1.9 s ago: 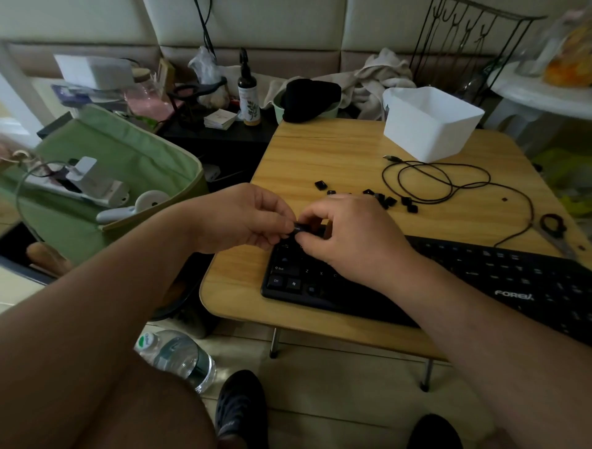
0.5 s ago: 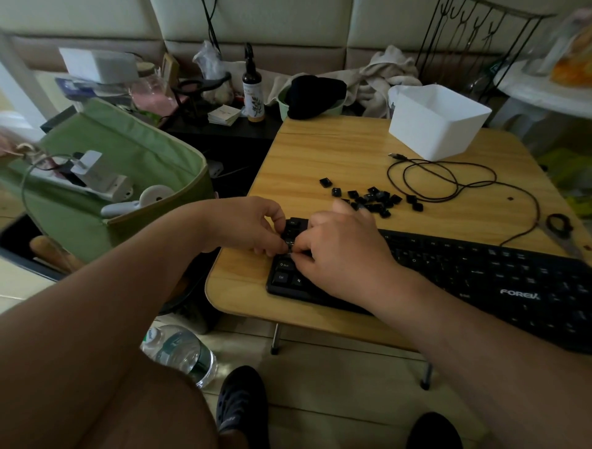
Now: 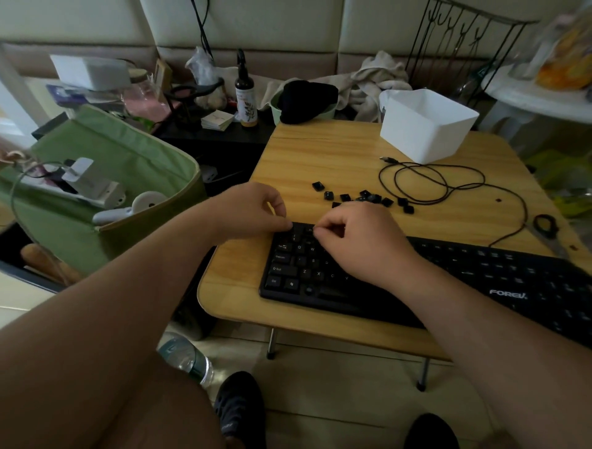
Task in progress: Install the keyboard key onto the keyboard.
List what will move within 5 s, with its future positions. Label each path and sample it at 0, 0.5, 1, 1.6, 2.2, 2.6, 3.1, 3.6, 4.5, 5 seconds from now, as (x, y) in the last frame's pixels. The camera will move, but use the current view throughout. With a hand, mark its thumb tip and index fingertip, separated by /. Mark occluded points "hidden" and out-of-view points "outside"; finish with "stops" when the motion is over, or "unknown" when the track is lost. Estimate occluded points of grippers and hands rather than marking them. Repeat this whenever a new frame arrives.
black keycap: (329, 195) (329, 195) (341, 191) (377, 205) (379, 206) (369, 201) (351, 199) (327, 207) (306, 228) (305, 230)
left hand: (294, 223)/(286, 220) (327, 197)/(334, 182) (338, 192)/(346, 189) (356, 211)/(365, 204) (369, 210)/(369, 194) (360, 208)/(368, 200) (346, 195)/(341, 200) (320, 204)/(319, 208) (308, 232)/(302, 220) (304, 234)/(303, 220)
right hand: (316, 225)/(312, 232) (363, 212)/(357, 220) (369, 207)/(362, 203) (363, 214)/(366, 198) (369, 218)/(365, 197) (365, 209)/(374, 197) (346, 204)/(349, 201) (323, 213)/(322, 204) (307, 235)/(303, 235) (304, 233)/(302, 238)

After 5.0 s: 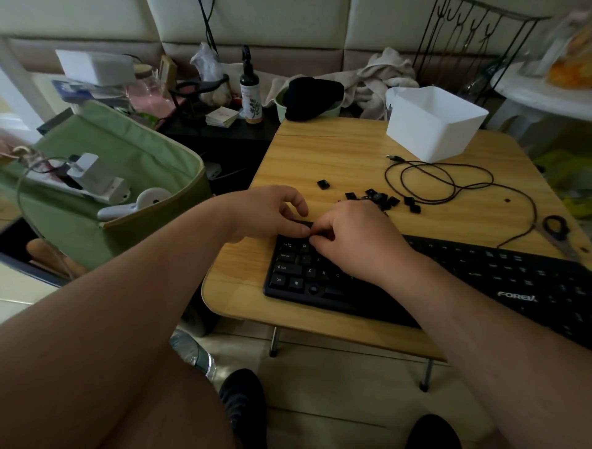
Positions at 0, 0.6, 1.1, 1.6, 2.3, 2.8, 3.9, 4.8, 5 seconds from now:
black keycap: hidden hidden hidden hidden hidden (343, 205) (343, 205) (352, 201) (373, 197)
left hand: (309, 233)/(307, 218) (305, 232)/(309, 214) (303, 235)/(309, 214) (300, 241)/(309, 216) (303, 240)/(311, 215) (308, 238)/(312, 216) (311, 238)/(315, 215) (346, 199)/(350, 196) (364, 195)/(372, 202)
right hand: (309, 232)/(307, 236) (309, 228)/(315, 226) (309, 233)/(319, 232) (312, 228)/(317, 234) (304, 227)/(307, 228) (316, 239)/(312, 239) (312, 231)/(315, 240) (387, 206)/(377, 204) (381, 213)/(370, 182)

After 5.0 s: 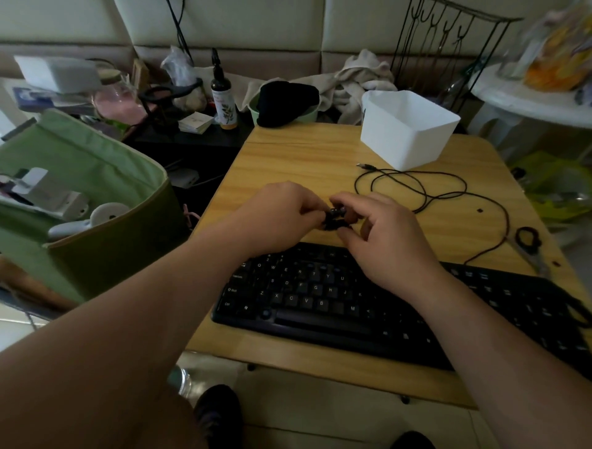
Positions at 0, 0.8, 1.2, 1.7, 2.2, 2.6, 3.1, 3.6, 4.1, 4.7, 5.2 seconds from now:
black keycap: (329, 215) (346, 210) (335, 211) (309, 232) (297, 257) (300, 257) (295, 257) (298, 256) (296, 255) (294, 252) (292, 256)
left hand: (322, 211)/(332, 217) (329, 219)/(347, 207) (326, 204)/(335, 207) (301, 217)/(299, 220) (277, 250)/(279, 234) (274, 250)/(282, 231) (296, 254)/(298, 228) (292, 246)/(295, 230) (294, 251)/(298, 231) (295, 254)/(299, 230) (282, 245)/(292, 226)
right hand: (340, 230)/(327, 197) (339, 224)/(342, 200) (329, 222)/(329, 209) (310, 240)/(309, 230) (291, 263)/(297, 254) (296, 262)/(300, 254) (294, 260)/(297, 257) (298, 261)/(300, 257) (294, 251)/(295, 257) (294, 249)/(292, 253) (293, 258)/(294, 253)

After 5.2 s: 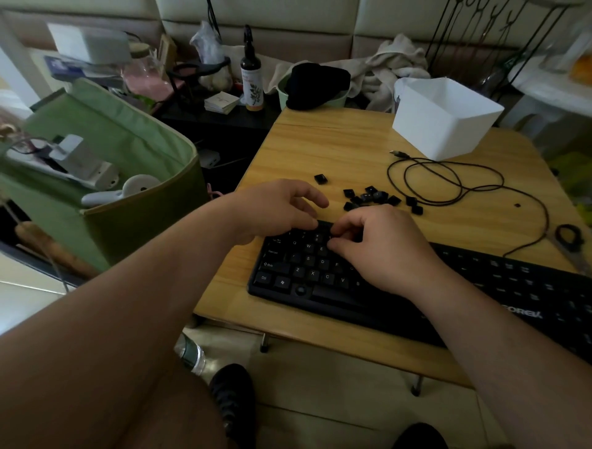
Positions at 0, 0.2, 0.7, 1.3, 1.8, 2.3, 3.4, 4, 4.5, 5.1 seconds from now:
black keycap: hidden hidden hidden hidden hidden hidden (370, 208) (377, 203) (353, 191) (326, 224)
left hand: (316, 226)/(327, 207) (320, 230)/(329, 211) (325, 235)/(331, 212) (324, 236)/(330, 213) (324, 233)/(331, 212) (324, 238)/(333, 215) (363, 203)/(376, 201) (366, 197)/(374, 215) (345, 183)/(345, 206) (311, 207)/(310, 209)
right hand: (329, 239)/(329, 234) (330, 236)/(326, 232) (331, 228)/(333, 239) (328, 229)/(335, 231) (328, 239)/(322, 238) (330, 238)/(325, 244) (373, 214)/(370, 201) (370, 217)/(369, 190) (350, 197)/(354, 189) (320, 225)/(327, 226)

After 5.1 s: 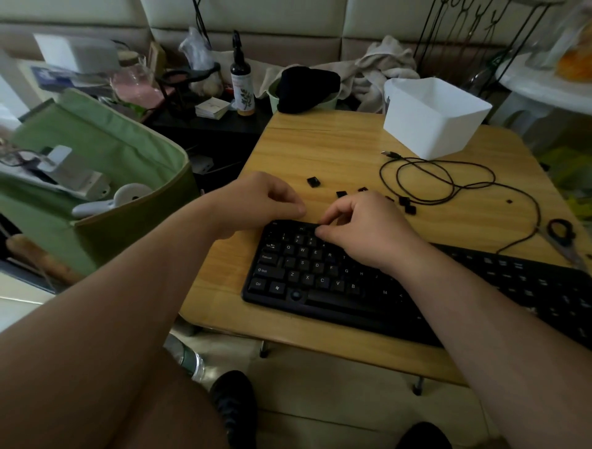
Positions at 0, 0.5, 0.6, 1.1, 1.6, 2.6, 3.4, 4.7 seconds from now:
black keycap: (341, 193) (341, 193) (341, 193) (341, 193) (341, 193) (347, 197) (358, 188) (341, 240)
left hand: (304, 211)/(303, 212) (312, 226)/(312, 225) (311, 226)/(311, 225) (311, 228)/(309, 227) (310, 231)/(311, 224) (343, 186)/(350, 198) (347, 188)/(360, 189) (340, 238)/(331, 229)
right hand: (313, 229)/(320, 229) (308, 229)/(313, 227) (310, 228)/(316, 232) (309, 229)/(307, 229) (330, 229)/(315, 230) (357, 211)/(347, 187) (367, 189)/(353, 172) (336, 248)/(343, 243)

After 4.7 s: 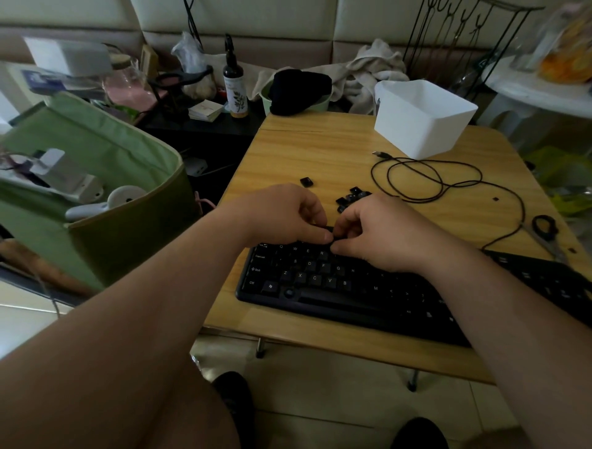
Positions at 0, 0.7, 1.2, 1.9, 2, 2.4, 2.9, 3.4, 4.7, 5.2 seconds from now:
black keycap: hidden hidden hidden hidden hidden hidden hidden hidden (353, 206) (351, 192)
left hand: (332, 236)/(324, 227) (329, 236)/(321, 227) (323, 238)/(323, 226) (319, 240)/(322, 223) (318, 239)/(321, 222) (323, 239)/(323, 223) (329, 243)/(324, 222) (340, 231)/(333, 216) (343, 216)/(353, 203) (341, 197)/(343, 194)
right hand: (329, 246)/(335, 241) (330, 233)/(330, 237) (330, 236)/(335, 242) (338, 236)/(340, 230) (333, 241)/(339, 236) (327, 248)/(332, 246) (328, 249)/(334, 244) (356, 228)/(357, 223) (351, 219)/(357, 206) (352, 200)/(350, 189)

